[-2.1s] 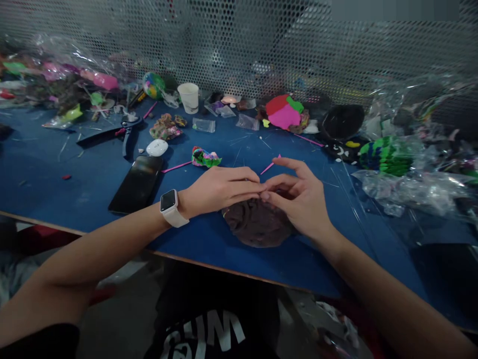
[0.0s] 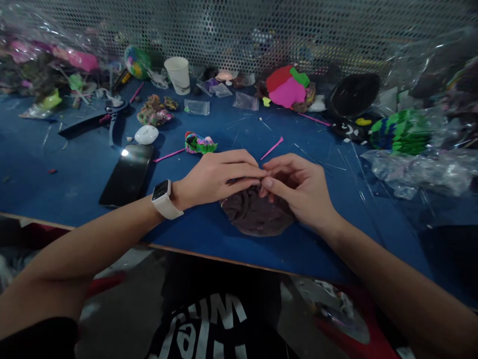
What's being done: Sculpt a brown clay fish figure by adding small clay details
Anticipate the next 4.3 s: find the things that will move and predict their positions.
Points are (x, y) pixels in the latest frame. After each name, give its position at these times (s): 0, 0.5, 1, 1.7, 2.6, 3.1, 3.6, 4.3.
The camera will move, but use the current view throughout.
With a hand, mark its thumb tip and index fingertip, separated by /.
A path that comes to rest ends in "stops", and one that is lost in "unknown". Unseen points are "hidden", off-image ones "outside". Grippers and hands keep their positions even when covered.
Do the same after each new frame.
small brown clay piece: (262, 179) (261, 178) (262, 173) (262, 178) (261, 189) (260, 190) stops
left hand: (257, 181)/(267, 178) (255, 177)/(267, 172) (255, 173)/(265, 168) (251, 174)/(264, 172) (247, 170)/(262, 167) (246, 171)/(262, 168) (246, 173)/(262, 169) (245, 168)/(259, 166)
right hand: (257, 182)/(263, 172) (252, 180)/(258, 177) (257, 174)/(259, 176) (255, 185)/(263, 179) (262, 191)/(259, 189) (261, 190)/(261, 192) (263, 191)/(259, 192) (266, 192)/(255, 196)

